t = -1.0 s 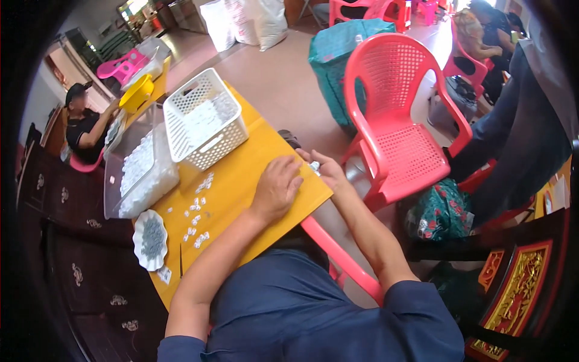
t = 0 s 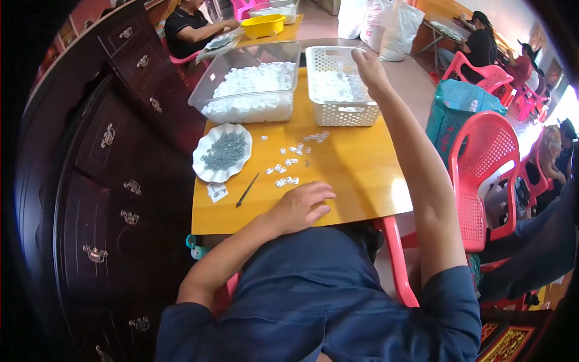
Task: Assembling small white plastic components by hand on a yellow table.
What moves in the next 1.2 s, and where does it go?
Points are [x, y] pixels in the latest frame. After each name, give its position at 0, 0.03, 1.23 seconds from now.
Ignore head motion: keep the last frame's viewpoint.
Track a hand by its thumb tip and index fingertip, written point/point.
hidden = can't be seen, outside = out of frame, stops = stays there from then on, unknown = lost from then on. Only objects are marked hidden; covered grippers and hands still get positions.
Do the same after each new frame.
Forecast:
left hand: [322, 211]/[327, 198] [317, 212]/[322, 199] [243, 306]/[234, 294]
right hand: [351, 52]/[348, 58] [341, 56]/[343, 61] [382, 234]/[382, 227]

